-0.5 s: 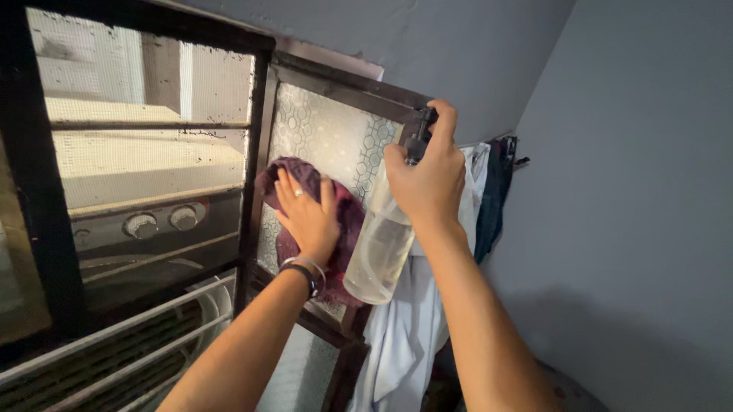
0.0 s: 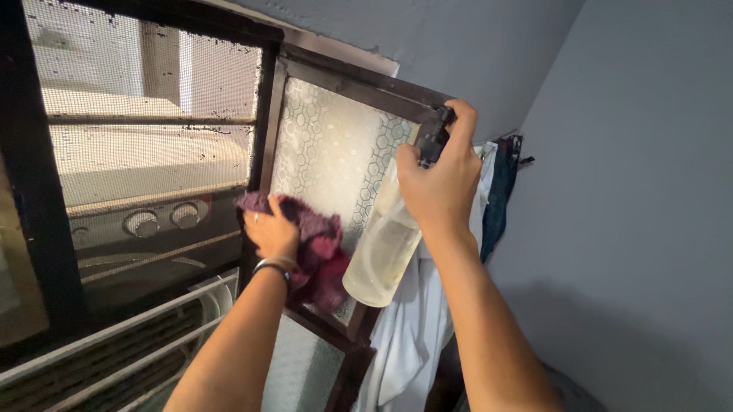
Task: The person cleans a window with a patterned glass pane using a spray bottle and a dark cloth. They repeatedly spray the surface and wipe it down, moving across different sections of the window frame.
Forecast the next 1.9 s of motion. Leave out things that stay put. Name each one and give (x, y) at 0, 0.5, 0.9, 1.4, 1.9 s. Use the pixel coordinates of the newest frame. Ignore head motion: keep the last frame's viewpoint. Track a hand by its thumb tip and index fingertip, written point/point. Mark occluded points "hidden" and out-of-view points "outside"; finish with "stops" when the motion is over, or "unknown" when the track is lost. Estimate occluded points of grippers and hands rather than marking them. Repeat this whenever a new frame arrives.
dark maroon cloth: (308, 250) (322, 305) (365, 331) (364, 314) (281, 302)
clear spray bottle with black nozzle: (393, 224) (387, 220) (389, 232) (384, 229) (319, 241)
dark-framed window sash with patterned glass: (338, 183) (330, 186) (323, 198) (299, 195) (239, 178)
left hand: (274, 195)/(253, 201) (285, 257)/(266, 269) (313, 275)/(297, 310) (327, 245)/(316, 272) (267, 192)/(272, 207)
right hand: (412, 144)/(450, 101) (409, 146)/(445, 108) (397, 146)/(428, 105) (373, 131)/(400, 81) (268, 120)/(288, 53)

